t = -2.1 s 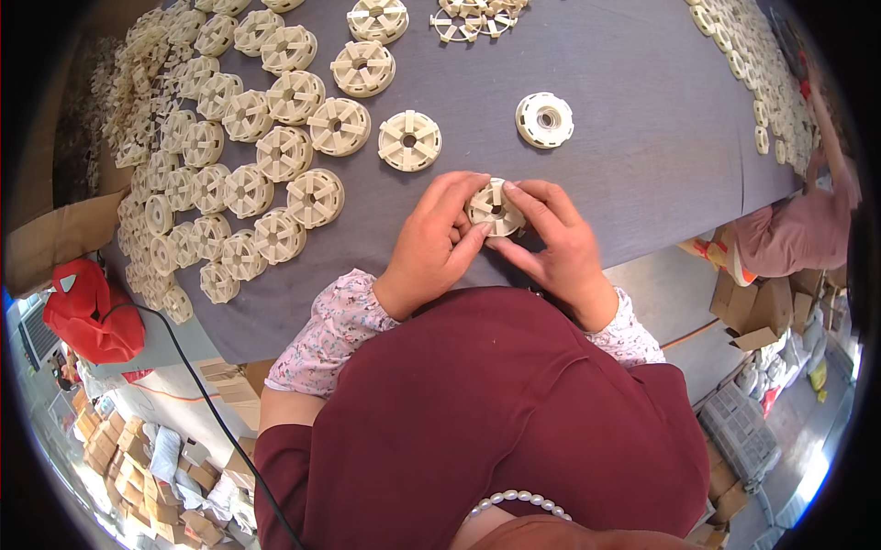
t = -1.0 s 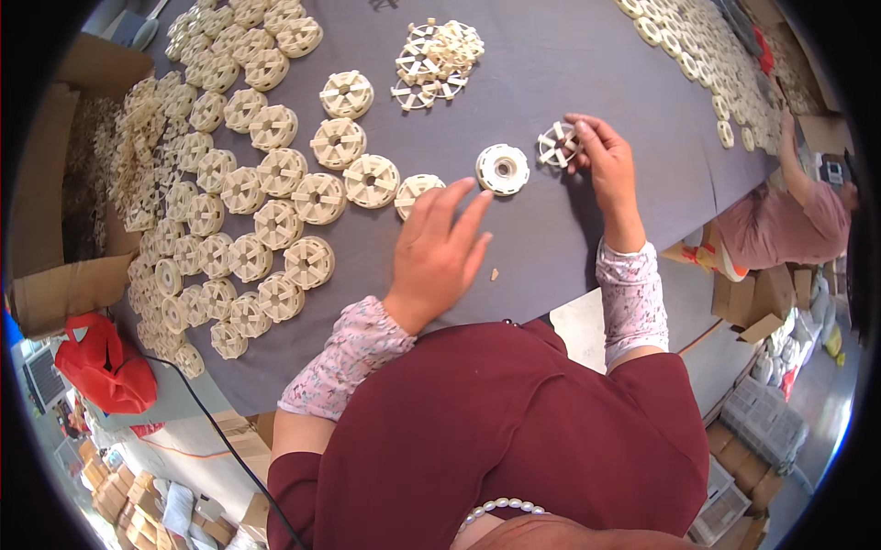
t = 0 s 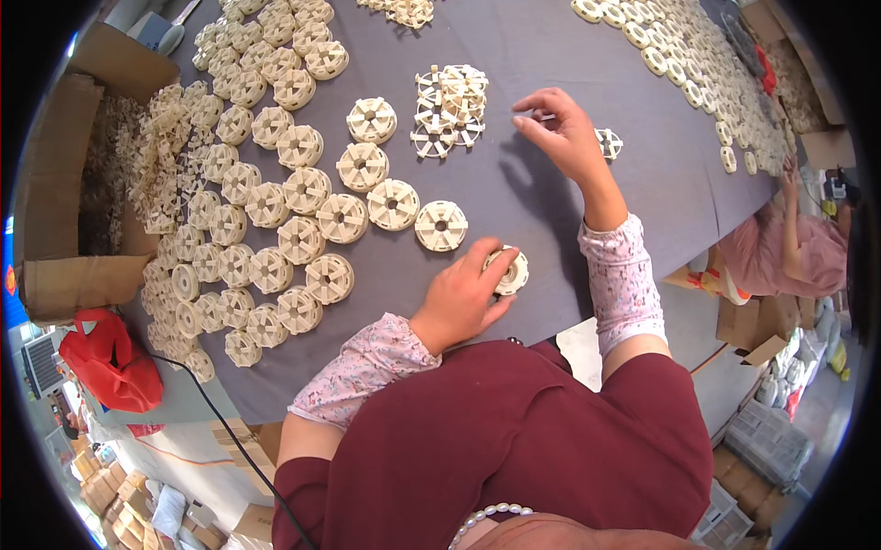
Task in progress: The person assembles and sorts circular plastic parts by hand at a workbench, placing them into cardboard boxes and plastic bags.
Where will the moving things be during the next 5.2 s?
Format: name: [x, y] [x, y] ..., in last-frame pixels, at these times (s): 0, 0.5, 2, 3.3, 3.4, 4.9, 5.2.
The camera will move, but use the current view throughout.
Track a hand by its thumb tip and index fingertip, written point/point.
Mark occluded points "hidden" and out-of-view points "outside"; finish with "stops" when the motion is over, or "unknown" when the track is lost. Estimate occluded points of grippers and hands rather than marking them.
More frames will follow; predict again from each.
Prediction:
round plastic wheel base: [516, 251] [507, 270] [493, 280] [488, 279] [488, 280] [442, 348] [426, 337]
spoked plastic insert: hidden [476, 94] [530, 263] [490, 278] [490, 278] [448, 351] [426, 337]
right hand: [509, 125]/[513, 107] [471, 100]/[483, 74] [528, 296]/[534, 242] [488, 307]/[491, 247] [489, 307]/[490, 249] [460, 353]/[427, 312] [438, 339]/[406, 301]

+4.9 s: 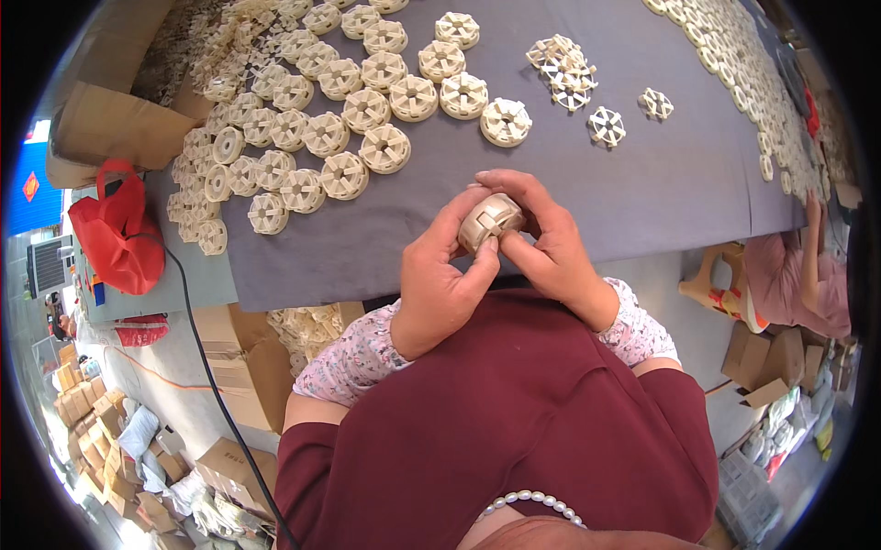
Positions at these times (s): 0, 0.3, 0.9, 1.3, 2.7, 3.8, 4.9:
round plastic wheel base: [490, 223] [471, 220] [427, 198] [424, 205] [499, 82] [494, 116] hidden
spoked plastic insert: [496, 228] [471, 222] [427, 198] [424, 205] [504, 80] hidden hidden
stack of cream plastic wheels: hidden hidden hidden hidden [345, 183] [331, 322] [333, 359]
left hand: [486, 241]/[479, 189] [464, 224]/[461, 188] [429, 212]/[415, 175] [416, 213]/[407, 181] [364, 199]/[322, 164] [341, 334]/[319, 306] [339, 357]/[338, 367]
right hand: [507, 234]/[484, 178] [484, 224]/[458, 180] [447, 204]/[419, 166] [440, 201]/[412, 174] [485, 108]/[503, 53] [487, 150]/[491, 73] [296, 207]/[270, 198]

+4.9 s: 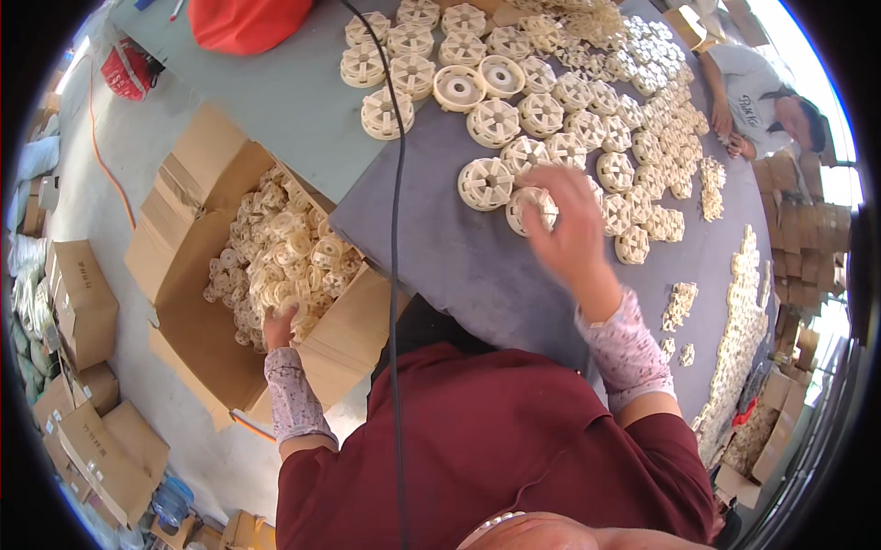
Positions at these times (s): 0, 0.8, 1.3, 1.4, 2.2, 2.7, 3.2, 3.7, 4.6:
stack of cream plastic wheels: [387, 113] [384, 138] [500, 180] [494, 188] [306, 233] hidden hidden hidden hidden
stack of cream plastic wheels: [493, 122] [507, 130] [545, 222] [548, 229] [399, 322] [331, 331] hidden hidden hidden
stack of cream plastic wheels: hidden hidden hidden hidden hidden hidden hidden [545, 204] [554, 232]
stack of cream plastic wheels: hidden hidden hidden hidden hidden hidden hidden [616, 208] [592, 223]
left hand: [294, 302]/[276, 304] [401, 162]/[373, 112] [505, 209]/[503, 147] [498, 219]/[493, 154] [324, 243]/[309, 236] [335, 325]/[335, 297] [293, 334]/[259, 329] [387, 308]/[377, 283] [556, 260]/[570, 204]
right hand: [520, 215]/[516, 182] [505, 160]/[510, 97] [535, 250]/[548, 186] [540, 254]/[558, 193] [410, 346]/[373, 306] [347, 329]/[297, 312] [570, 234]/[580, 214] [589, 246]/[605, 205] [579, 245]/[609, 200]

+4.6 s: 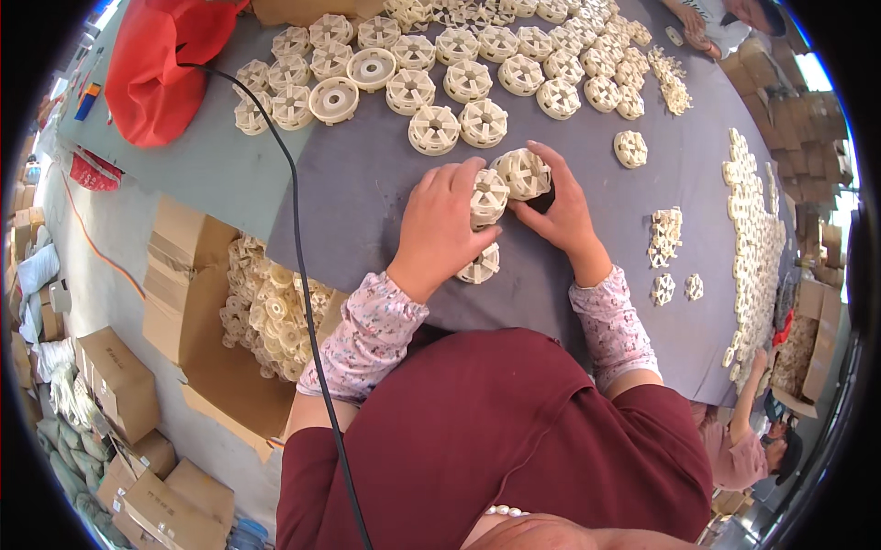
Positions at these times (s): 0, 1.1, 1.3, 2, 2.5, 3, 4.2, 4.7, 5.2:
stack of cream plastic wheels: [485, 197] [286, 270] [265, 259] hidden hidden hidden hidden hidden hidden
stack of cream plastic wheels: [522, 175] [539, 177] [485, 211] [276, 317] hidden hidden hidden hidden hidden
stack of cream plastic wheels: [467, 81] [467, 81] [467, 81] [467, 81] [465, 74] [468, 115] [527, 116] [527, 113] [403, 234]
stack of cream plastic wheels: [333, 99] [333, 99] [333, 99] [333, 99] [333, 99] [351, 100] [461, 133] [331, 319] [262, 307]
left hand: [489, 226]/[481, 165] [300, 269]/[272, 271] [274, 262]/[243, 272] [280, 319]/[273, 321] [380, 305]/[378, 292] [370, 115]/[344, 67] [452, 144]/[435, 122] [351, 333]/[342, 307] [272, 291]/[262, 296]
right hand: [516, 202]/[532, 144] [533, 201]/[556, 146] [482, 242]/[491, 174] [442, 184]/[435, 144] [458, 93]/[482, 47] [445, 139]/[484, 79] [502, 123]/[548, 91] [516, 121]/[550, 87] [404, 268]/[413, 180]

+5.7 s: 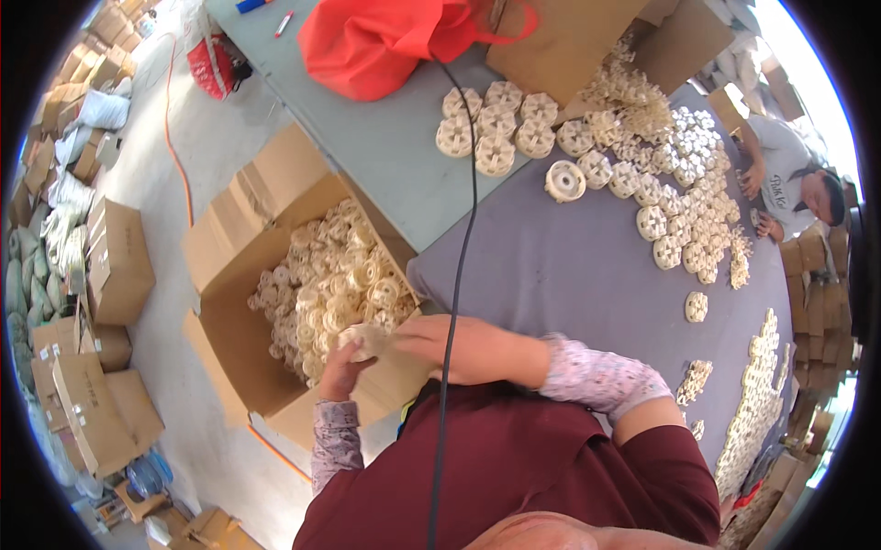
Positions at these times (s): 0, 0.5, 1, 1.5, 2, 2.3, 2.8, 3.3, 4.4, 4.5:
stack of cream plastic wheels: [457, 136] [457, 136] [457, 136] [421, 150] [423, 166] [454, 127] [316, 243] hidden hidden hidden
stack of cream plastic wheels: hidden hidden [512, 112] [500, 120] [497, 113] [490, 153] [520, 178] [562, 205] [326, 280] [326, 280]
left hand: [359, 341]/[360, 325] [331, 291]/[298, 278] [410, 191]/[403, 145] [421, 146]/[421, 138] [419, 192]/[418, 145] [447, 152]/[446, 107] [333, 243]/[299, 237] [387, 224]/[365, 186] [321, 292]/[337, 279] [318, 292]/[335, 278]
right hand: [430, 363]/[399, 343] [442, 128]/[446, 95] [475, 143]/[462, 112] [515, 122]/[494, 96] [510, 136]/[481, 98] [502, 175]/[477, 135] [501, 198]/[525, 145] [537, 225]/[574, 178] [344, 279]/[332, 259] [348, 271]/[339, 250]

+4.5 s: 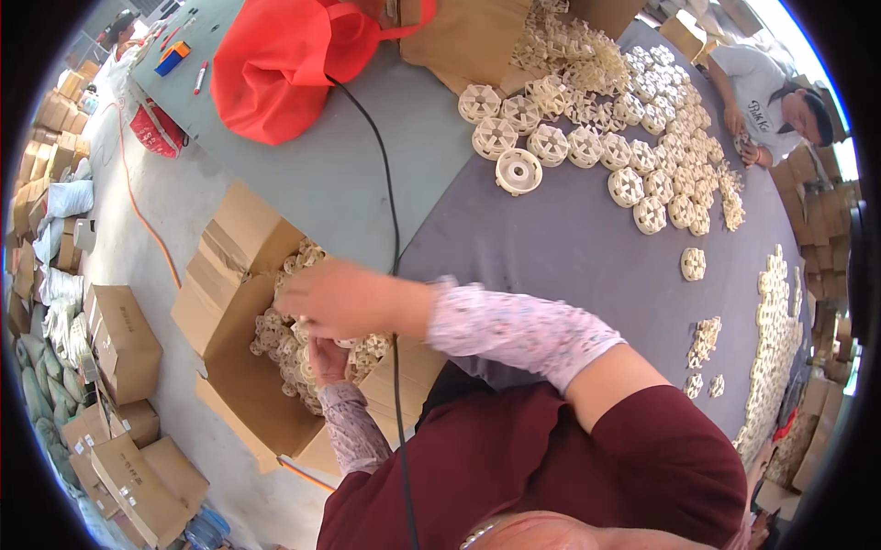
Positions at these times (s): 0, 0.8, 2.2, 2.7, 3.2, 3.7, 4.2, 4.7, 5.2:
stack of cream plastic wheels: [479, 103] [479, 103] [509, 281] [322, 334] hidden hidden hidden hidden hidden
stack of cream plastic wheels: [519, 114] [535, 159] [592, 254] [511, 350] [362, 387] hidden hidden hidden hidden
cream plastic wheel: hidden hidden hidden hidden hidden [637, 182] [637, 182] [584, 175] [619, 226]
stack of cream plastic wheels: hidden hidden hidden hidden hidden hidden [627, 239] [639, 262] [593, 307]
left hand: [305, 331]/[320, 312] [495, 346]/[504, 333] [505, 331]/[521, 260] [315, 319]/[317, 319] [362, 385]/[373, 355] [284, 355]/[288, 356] [480, 364]/[493, 353] [535, 189]/[541, 146] [543, 231]/[535, 183]
right hand: [314, 322]/[299, 305] [526, 172]/[510, 136] [576, 283]/[597, 211] [525, 385]/[496, 303] [386, 385]/[340, 372] [588, 177]/[608, 146] [568, 288]/[572, 229] [615, 285]/[638, 238] [579, 317]/[612, 274]

